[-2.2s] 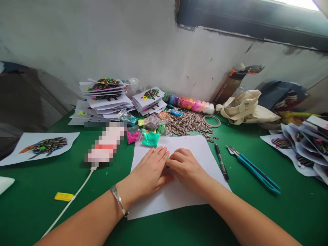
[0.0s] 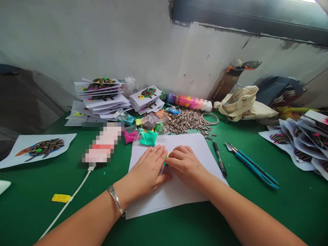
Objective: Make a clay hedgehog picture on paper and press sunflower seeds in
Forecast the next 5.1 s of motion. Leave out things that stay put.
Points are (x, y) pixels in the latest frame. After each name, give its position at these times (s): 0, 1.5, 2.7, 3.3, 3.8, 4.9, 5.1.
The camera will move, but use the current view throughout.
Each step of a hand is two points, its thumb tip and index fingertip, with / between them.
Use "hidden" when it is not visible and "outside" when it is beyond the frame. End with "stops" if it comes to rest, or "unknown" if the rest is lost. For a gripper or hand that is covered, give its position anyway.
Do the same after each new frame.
small bag of dark brown clay: (149, 123) (149, 123) (149, 123) (149, 123) (149, 123) (174, 128) (171, 131)
small bag of green clay: (148, 138) (148, 138) (148, 138) (148, 138) (146, 134) (151, 156) (151, 156)
white card with yellow and green clay hedgehog: hidden (182, 158) (178, 156) (178, 154) (176, 154) stops
left hand: (168, 174)/(169, 152) (173, 176)/(170, 149) (165, 171)/(163, 154) (165, 172)/(166, 152) (159, 146)/(160, 141) (174, 126)/(169, 126) (170, 129)/(166, 128)
right hand: (170, 163)/(166, 165) (202, 140)/(195, 139) (198, 142)/(191, 141) (197, 142)/(192, 144) (193, 146)/(187, 146) (196, 137)/(189, 134) (192, 140)/(186, 136)

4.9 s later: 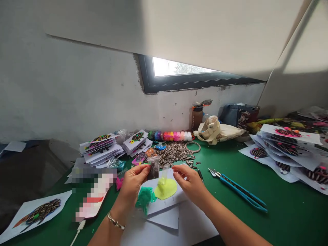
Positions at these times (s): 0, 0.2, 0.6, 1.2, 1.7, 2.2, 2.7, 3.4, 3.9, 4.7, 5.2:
small bag of dark brown clay: (153, 169) (154, 171) (153, 182) (145, 176) (156, 186) (155, 191) (153, 194) (151, 197) (152, 195) (150, 195) (144, 186)
small bag of pale yellow clay: (163, 183) (163, 183) (164, 182) (151, 161) stops
left hand: (152, 167)/(152, 166) (152, 170)/(150, 168) (152, 177)/(152, 177) (142, 172)/(142, 171) (158, 177)/(160, 180) (160, 181)/(159, 188) (160, 181)/(160, 187) (158, 181)/(157, 193) (159, 181)/(158, 191) (160, 183)/(157, 190) (151, 176)/(150, 180)
right hand: (175, 172)/(171, 170) (175, 175)/(170, 172) (169, 184)/(169, 186) (155, 172)/(154, 166) (162, 177)/(165, 178) (165, 181)/(162, 176) (162, 183)/(160, 184) (160, 187)/(159, 187) (161, 187)/(161, 187) (161, 184)/(163, 183) (167, 172)/(169, 173)

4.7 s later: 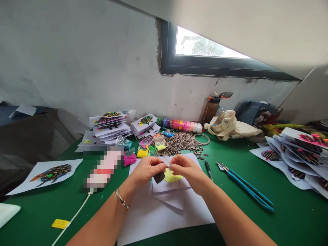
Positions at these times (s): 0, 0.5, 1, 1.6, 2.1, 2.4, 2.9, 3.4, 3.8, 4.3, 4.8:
small bag of dark brown clay: (159, 174) (152, 166) (145, 164) (143, 162) (141, 160) stops
tiny piece of dark clay: hidden (179, 157) (178, 158) (173, 162) (169, 164) (168, 163) (168, 164) (169, 166) stops
left hand: (170, 165)/(165, 171) (160, 157)/(158, 161) (150, 155)/(149, 158) (164, 157)/(165, 159) (170, 163)/(172, 168) (170, 163)/(170, 170) (170, 164)/(171, 168) (171, 165)/(170, 171) (171, 166)/(169, 170) (170, 168)/(167, 172) (169, 169)/(168, 168)
right hand: (170, 167)/(172, 166) (179, 157)/(179, 158) (179, 158)/(179, 158) (172, 161)/(174, 167) (171, 166)/(167, 166) (169, 166)/(165, 166) (170, 166)/(165, 165) (172, 166)/(167, 170) (171, 167)/(166, 170) (171, 168)/(168, 174) (173, 168)/(171, 171)

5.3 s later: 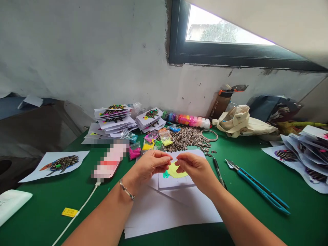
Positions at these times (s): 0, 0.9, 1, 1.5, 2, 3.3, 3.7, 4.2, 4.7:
tiny piece of dark clay: (176, 162) (176, 163) (177, 162) (174, 162) (175, 166) (170, 171) (168, 171) (167, 172) (165, 173)
left hand: (174, 159)/(172, 159) (175, 158)/(171, 160) (175, 158)/(169, 163) (173, 157)/(170, 158) (168, 151)/(163, 159) (168, 153)/(166, 155) (165, 152)/(165, 153) (167, 153)/(165, 154) (168, 154)/(166, 155)
right hand: (178, 161)/(177, 161) (176, 161)/(176, 165) (177, 160)/(178, 166) (177, 162)/(175, 159) (176, 165)/(179, 172) (174, 170)/(175, 179) (174, 170)/(170, 176) (173, 172)/(166, 174) (169, 172)/(164, 175)

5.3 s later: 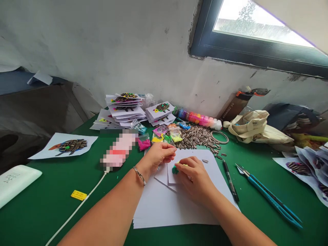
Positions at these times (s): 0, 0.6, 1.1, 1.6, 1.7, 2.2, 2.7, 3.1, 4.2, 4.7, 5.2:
small bag of dark brown clay: hidden hidden hidden hidden hidden (158, 146) (163, 147) (174, 150) (186, 157) (191, 160) (194, 161)
left hand: (180, 149)/(177, 151) (181, 149)/(178, 151) (181, 149)/(178, 151) (179, 147)/(177, 150) (181, 148)/(179, 150) (193, 157)/(194, 160) (166, 150)/(167, 140) (177, 152)/(178, 144) (188, 159)/(191, 151) (191, 161)/(197, 159) (192, 166)/(201, 157)
right hand: (181, 171)/(172, 168) (180, 172)/(173, 172) (182, 169)/(174, 170) (190, 163)/(181, 160) (190, 161)/(184, 155) (187, 160)/(183, 159) (194, 155)/(192, 157) (197, 152)/(194, 153) (194, 152)/(192, 154) (194, 156)/(195, 150) (194, 159)/(194, 154)

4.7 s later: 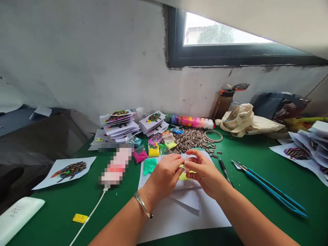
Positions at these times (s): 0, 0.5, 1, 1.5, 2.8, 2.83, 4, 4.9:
small bag of dark brown clay: (181, 166) (184, 166) (179, 167) (178, 170) (151, 152) (150, 152) (156, 151) (159, 152)
left hand: (182, 167)/(189, 164) (185, 171)/(192, 161) (189, 166)/(195, 173) (183, 159)/(185, 162) (147, 144)/(146, 139) (148, 144)/(147, 140) (158, 151)/(157, 145) (144, 148)/(148, 144)
right hand: (185, 161)/(187, 155) (185, 164)/(186, 159) (186, 157)/(188, 163) (184, 159)/(187, 167) (196, 162)/(195, 168) (196, 162)/(195, 168) (197, 163)/(198, 171) (197, 164)/(199, 171)

